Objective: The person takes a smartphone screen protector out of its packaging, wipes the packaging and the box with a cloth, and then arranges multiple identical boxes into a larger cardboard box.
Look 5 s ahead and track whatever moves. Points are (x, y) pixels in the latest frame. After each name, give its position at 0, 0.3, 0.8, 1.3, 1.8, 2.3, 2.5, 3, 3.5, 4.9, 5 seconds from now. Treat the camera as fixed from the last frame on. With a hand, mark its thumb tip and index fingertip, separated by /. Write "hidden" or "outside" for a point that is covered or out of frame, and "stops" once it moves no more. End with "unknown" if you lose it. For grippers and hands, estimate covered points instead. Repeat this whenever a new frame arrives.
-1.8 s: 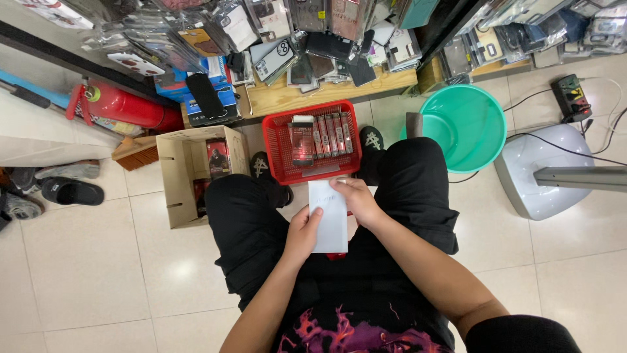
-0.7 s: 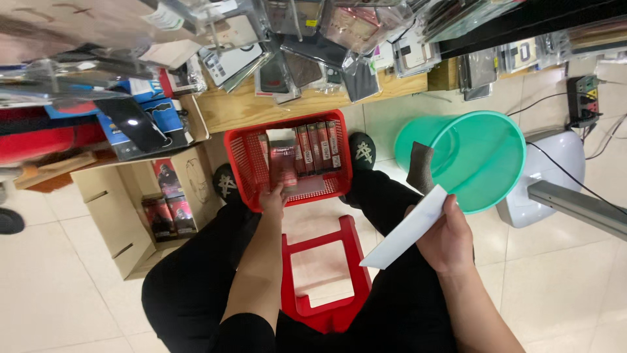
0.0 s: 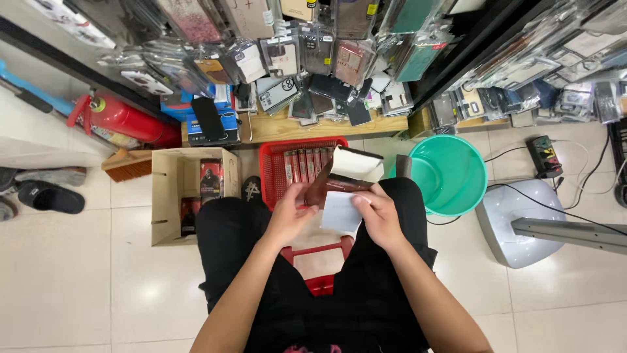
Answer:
white screen protector sleeve: (342, 211) (326, 276) (461, 267) (365, 307) (354, 301) (305, 301) (297, 294) hidden hidden hidden hidden
red tempered glass box: (333, 183) (326, 261) (292, 299) (299, 284) (306, 277) (301, 280) (296, 285) (300, 286) (312, 327) (314, 313) (321, 286)
left hand: (320, 209)/(310, 185) (314, 271)/(299, 252) (293, 310)/(281, 282) (299, 299)/(290, 273) (289, 295)/(294, 277) (286, 283)/(286, 284) (287, 284)/(282, 285) (297, 292)/(268, 247) (296, 292)/(272, 271) (313, 275)/(303, 261) (338, 284)/(319, 249)
right hand: (357, 198)/(349, 198) (327, 276)/(319, 271) (549, 294)/(539, 267) (423, 326)/(416, 305) (408, 317)/(398, 291) (323, 299)/(319, 299) (313, 290)/(311, 284) (327, 279)/(346, 233) (337, 277)/(346, 247) (333, 261)/(332, 265) (339, 245)/(345, 252)

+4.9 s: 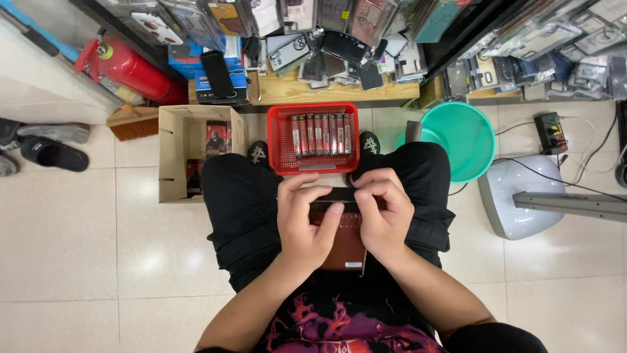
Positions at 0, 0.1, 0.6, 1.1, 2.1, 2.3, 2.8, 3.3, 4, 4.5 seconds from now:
red tempered glass box: (341, 233) (346, 211) (340, 221) (309, 192) (286, 174) (272, 178) (270, 206) (313, 227) (306, 237) (297, 246)
gray cleaning cloth: (413, 131) (413, 131) (413, 131) (413, 131) (444, 128) (469, 119) (366, 170) (281, 221) (287, 222) (303, 287)
left hand: (338, 202)/(330, 188) (361, 213)/(345, 177) (353, 224)/(334, 173) (312, 180)/(293, 148) (258, 161)/(276, 123) (240, 166)/(262, 122) (233, 181)/(258, 144) (274, 185)/(289, 163) (284, 203)/(300, 166) (314, 290)/(306, 190)
right hand: (359, 189)/(355, 197) (364, 177)/(369, 186) (407, 172)/(392, 167) (418, 170)/(426, 143) (461, 130)/(456, 128) (511, 137)/(488, 115) (404, 162)/(395, 158) (299, 256)/(285, 189) (293, 257)/(281, 202) (343, 320)/(299, 251)

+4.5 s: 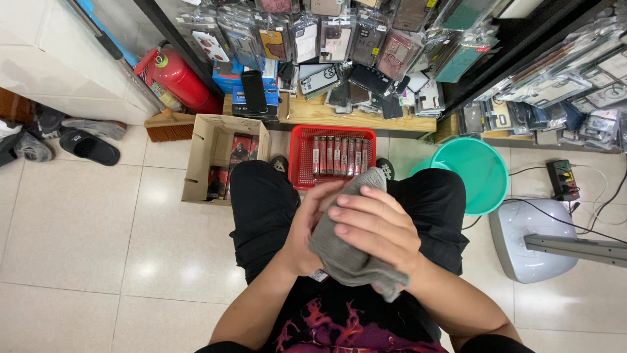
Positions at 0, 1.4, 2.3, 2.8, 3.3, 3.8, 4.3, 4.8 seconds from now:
red tempered glass box: (330, 230) (315, 196) (287, 188) (292, 210) (255, 183) (301, 197) (334, 241) (314, 223)
gray cleaning cloth: (355, 238) (321, 230) (356, 213) (356, 221) (328, 243) (355, 242) (373, 199) (358, 232)
left hand: (344, 270)/(342, 185) (284, 177)/(299, 140) (252, 212)/(215, 173) (271, 260)/(218, 217) (244, 226)/(212, 186) (263, 166)/(308, 148) (299, 195)/(325, 171) (282, 186)/(302, 162)
right hand: (377, 288)/(336, 231) (315, 274)/(302, 231) (379, 210)/(348, 189) (378, 210)/(342, 195) (356, 234)/(330, 226) (368, 283)/(347, 230) (373, 238)/(362, 184) (368, 269)/(350, 217)

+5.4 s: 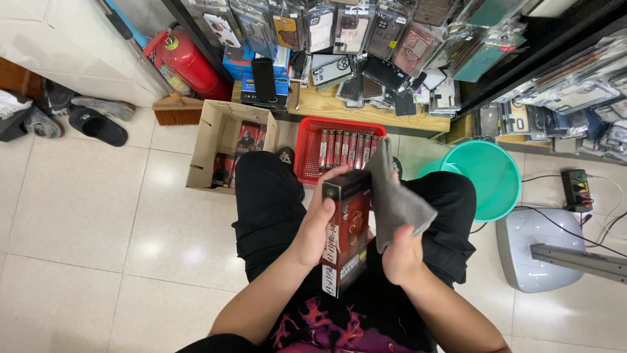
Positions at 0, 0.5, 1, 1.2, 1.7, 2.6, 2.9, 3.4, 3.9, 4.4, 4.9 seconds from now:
red tempered glass box: (346, 231) (301, 185) (334, 227) (323, 191) (348, 245) (315, 194) (349, 232) (303, 176) (313, 182) (311, 188) (343, 240)
gray cleaning cloth: (395, 196) (346, 253) (336, 197) (325, 243) (363, 186) (346, 226) (370, 188) (353, 234) (368, 234) (321, 251) (346, 199)
left hand: (329, 196)/(344, 165) (274, 143)/(282, 136) (343, 177)/(326, 157) (299, 147)/(305, 143) (349, 191)/(343, 174) (303, 164)/(286, 145) (343, 198)/(332, 170) (287, 145)/(270, 122) (260, 155)/(283, 127) (274, 166)/(295, 137) (326, 191)/(345, 173)
right hand: (398, 229)/(377, 181) (360, 266)/(334, 221) (341, 251)/(327, 199) (339, 301)/(317, 251) (379, 223)/(357, 179) (365, 262)/(343, 214) (385, 220)/(369, 169) (367, 256)/(350, 214) (389, 240)/(356, 201) (320, 298)/(304, 248) (339, 236)/(338, 185)

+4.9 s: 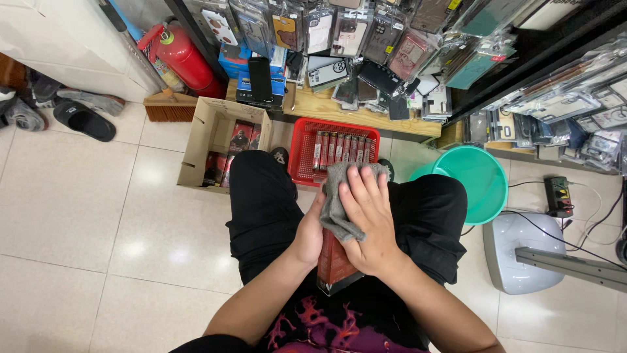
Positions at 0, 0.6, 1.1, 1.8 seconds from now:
red tempered glass box: (341, 240) (327, 201) (323, 200) (156, 155)
gray cleaning cloth: (347, 199) (326, 230) (328, 222) (419, 205)
left hand: (326, 190)/(344, 173) (293, 172)/(316, 153) (295, 166)/(315, 153) (157, 155)/(101, 135)
right hand: (339, 235)/(340, 185) (327, 278)/(309, 225) (329, 257)/(310, 226) (449, 191)/(431, 185)

